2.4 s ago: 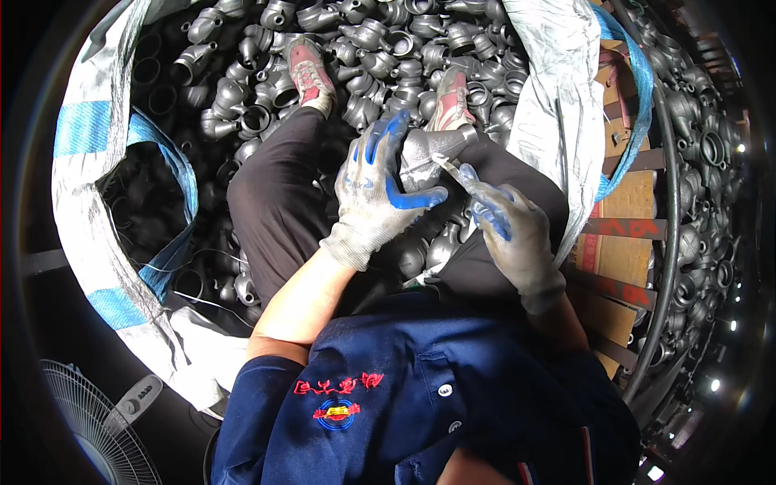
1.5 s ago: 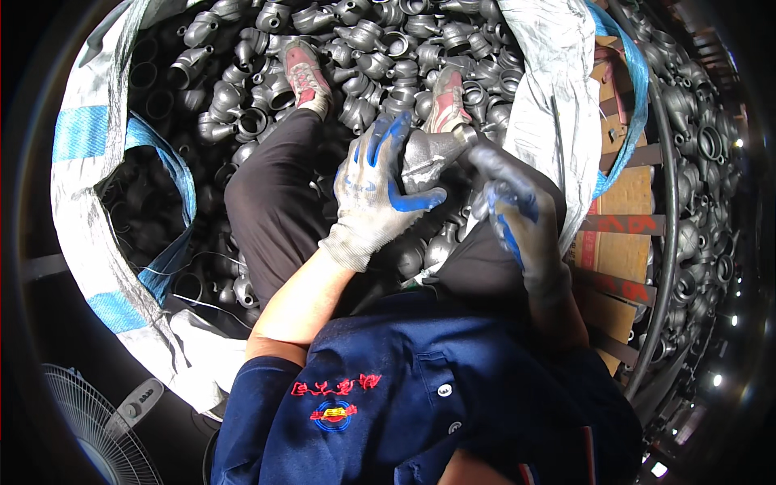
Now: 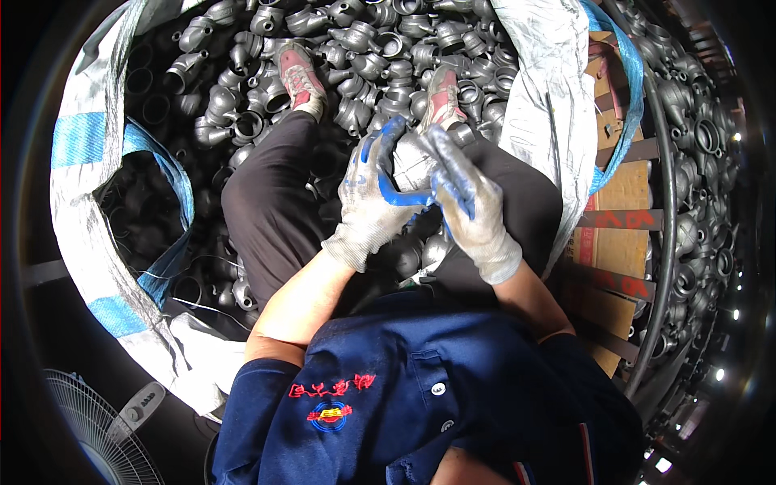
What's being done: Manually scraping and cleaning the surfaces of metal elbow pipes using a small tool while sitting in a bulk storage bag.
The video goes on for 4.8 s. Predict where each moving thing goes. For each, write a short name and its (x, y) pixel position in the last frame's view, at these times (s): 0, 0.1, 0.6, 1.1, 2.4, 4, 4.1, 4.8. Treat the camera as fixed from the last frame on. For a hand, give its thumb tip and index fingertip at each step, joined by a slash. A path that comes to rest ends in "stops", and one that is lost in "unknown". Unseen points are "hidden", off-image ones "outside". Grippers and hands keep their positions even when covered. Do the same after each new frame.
small metal scraper: (432, 148) (432, 157) (470, 137) (497, 142) (505, 126) (655, 93) (647, 103) (491, 143)
gray metal elbow pipe: (417, 159) (412, 159) (420, 158) (440, 184) (451, 156) hidden hidden hidden
left hand: (434, 192)/(398, 122) (430, 189)/(392, 124) (437, 192)/(393, 124) (440, 184)/(438, 150) (403, 171)/(421, 178) (406, 195)/(411, 177) (399, 190)/(401, 175) (354, 147)/(351, 148)
right hand: (438, 175)/(446, 133) (432, 191)/(436, 149) (466, 180)/(460, 145) (465, 167)/(463, 142) (489, 145)/(489, 143) (663, 95)/(650, 83) (648, 97)/(631, 80) (493, 156)/(467, 147)

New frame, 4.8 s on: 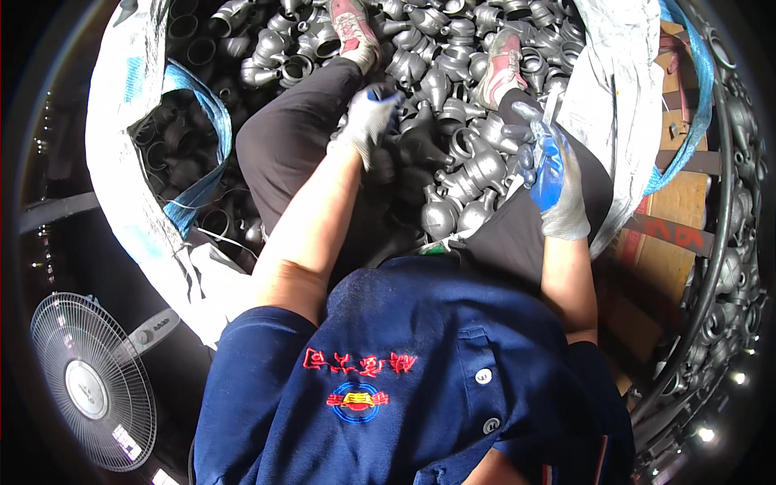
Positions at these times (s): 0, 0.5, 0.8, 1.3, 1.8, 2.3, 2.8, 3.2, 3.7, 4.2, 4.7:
small metal scraper: (548, 114) (531, 107) (521, 102) (519, 83) (538, 73) (521, 121) (539, 131) (540, 131) (546, 133) (560, 137) (570, 132)
gray metal elbow pipe: hidden hidden hidden (460, 112) (461, 110) (441, 107) (461, 102) (471, 109) (483, 112) (474, 108) (477, 119)
left hand: (406, 98)/(404, 99) (442, 167)/(448, 151) (436, 152)/(437, 138) (460, 131)/(461, 92) (396, 75)/(422, 73) (399, 69)/(438, 55) (417, 72)/(430, 45) (424, 86)/(439, 59) (426, 87)/(452, 61) (424, 97)/(437, 71) (421, 83)/(442, 82)
right hand: (549, 127)/(523, 114) (524, 131)/(509, 123) (519, 126)/(505, 119) (502, 107)/(493, 94) (517, 91)/(506, 89) (503, 136)/(493, 124) (509, 148)/(505, 125) (523, 148)/(516, 137) (535, 147)/(520, 139) (548, 137)/(528, 138) (544, 137)/(525, 126)

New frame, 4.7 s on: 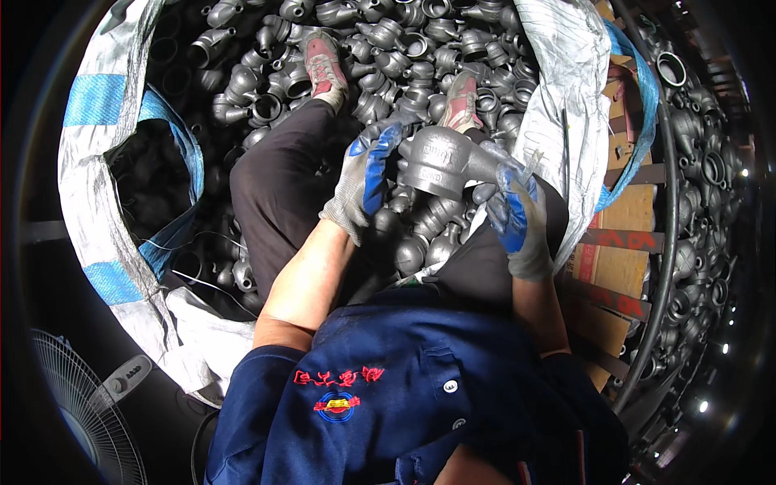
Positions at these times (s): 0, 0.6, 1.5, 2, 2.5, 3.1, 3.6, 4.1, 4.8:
small metal scraper: (530, 167) (518, 177) (449, 169) (431, 167) (436, 178) (442, 165) (434, 171) (446, 170) (437, 180)
gray metal elbow pipe: (446, 161) (438, 157) (404, 151) (399, 149) (402, 149) (398, 151) (401, 151) (407, 153) (409, 156)
left hand: (395, 129)/(412, 127) (405, 146)/(415, 131) (378, 129)/(421, 118) (364, 125)/(416, 124) (402, 151)/(424, 130) (371, 129)/(417, 126) (403, 150)/(424, 130) (375, 122)/(420, 111) (368, 120)/(417, 115)
right hand: (507, 174)/(489, 165) (496, 179)/(480, 170) (466, 213)/(461, 176) (452, 206)/(448, 182) (465, 213)/(450, 190) (467, 199)/(461, 171) (464, 202)/(457, 178) (472, 203)/(464, 178) (471, 214)/(460, 186)

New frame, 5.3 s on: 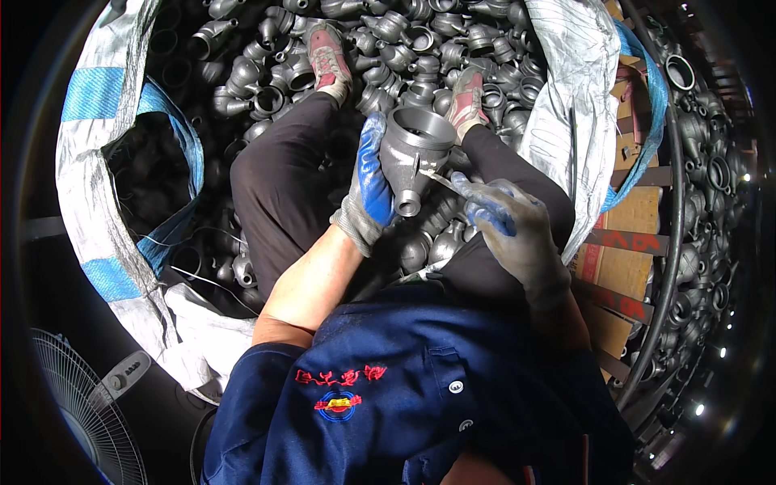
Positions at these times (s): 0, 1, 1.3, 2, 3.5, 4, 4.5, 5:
small metal scraper: (443, 181) (471, 157) (475, 159) (487, 158) (493, 179) (494, 188) (474, 205) (501, 177)
gray metal elbow pipe: (416, 153) (426, 161) (423, 162) (424, 160) (429, 164) (429, 161) (419, 158) (437, 153)
left hand: (373, 114)/(425, 111) (384, 125)/(435, 119) (413, 150)/(441, 128) (398, 130)/(446, 134) (396, 127)/(439, 126) (441, 171)/(458, 139) (422, 144)/(458, 144) (402, 119)/(426, 111)
right hand: (476, 210)/(469, 179) (438, 178)/(449, 161) (436, 185)/(450, 166) (447, 184)/(458, 150) (469, 197)/(469, 176) (473, 195)/(470, 172) (461, 208)/(460, 180) (462, 199)/(474, 164)

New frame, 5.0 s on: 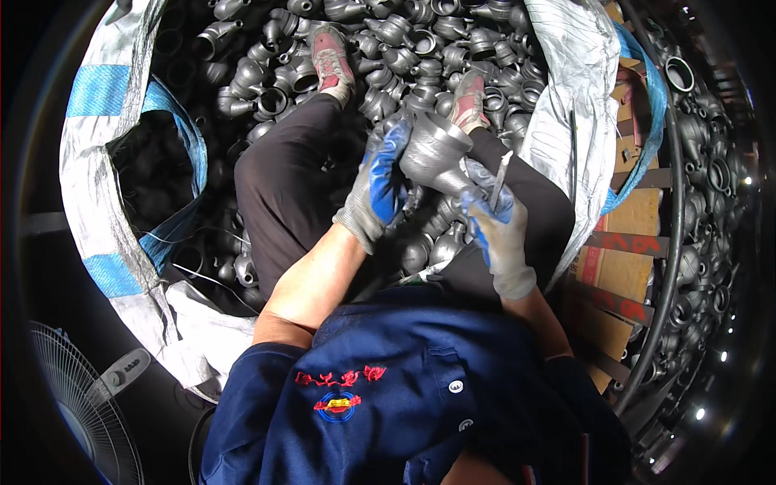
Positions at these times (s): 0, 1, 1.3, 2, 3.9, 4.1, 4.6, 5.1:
small metal scraper: (500, 179) hidden hidden hidden (528, 117) (521, 133) (508, 162) (509, 156)
gray metal elbow pipe: (436, 156) (444, 171) (513, 166) hidden hidden hidden hidden hidden
gray metal elbow pipe: hidden hidden hidden hidden (456, 180) (462, 157) (434, 145) (422, 165)
left hand: (402, 122)/(425, 114) (399, 140)/(412, 130) (422, 146)/(438, 152) (249, 99)/(248, 88) (427, 142)/(438, 119) (403, 147)/(419, 139) (425, 161)/(427, 128) (378, 130)/(426, 126)
right hand: (461, 202)/(473, 168) (482, 181)/(478, 162) (540, 147)/(537, 140) (740, 218)/(737, 199) (504, 144)/(493, 129) (526, 140)/(506, 127) (489, 170)/(478, 147) (497, 168)/(489, 153)

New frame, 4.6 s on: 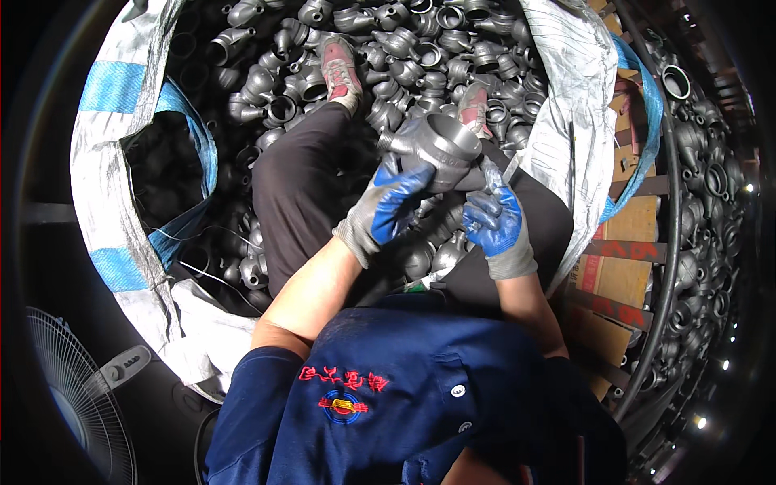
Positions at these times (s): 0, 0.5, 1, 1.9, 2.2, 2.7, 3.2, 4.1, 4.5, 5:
small metal scraper: (509, 170) (511, 164) (447, 181) (444, 183) (434, 188) (451, 189) (446, 182) (442, 191) (444, 194) (463, 179)
gray metal elbow pipe: (439, 152) (427, 170) (419, 173) (418, 175) (421, 176) (420, 176) (420, 177) (424, 179) (426, 178) (432, 184)
left hand: (430, 165)/(432, 135) (386, 135)/(431, 133) (389, 143)/(422, 140) (398, 147)/(420, 141) (407, 153)/(410, 135) (410, 156)/(406, 129) (406, 152)/(409, 137) (402, 150)/(404, 133) (410, 150)/(407, 135) (422, 160)/(424, 140)
right hand: (492, 178)/(481, 156) (499, 175)/(492, 161) (460, 218)/(457, 178) (466, 220)/(461, 199) (457, 209)/(448, 202) (480, 213)/(472, 192) (475, 216)/(469, 191) (470, 217)/(462, 196) (477, 219)/(466, 191) (435, 191)/(438, 174)

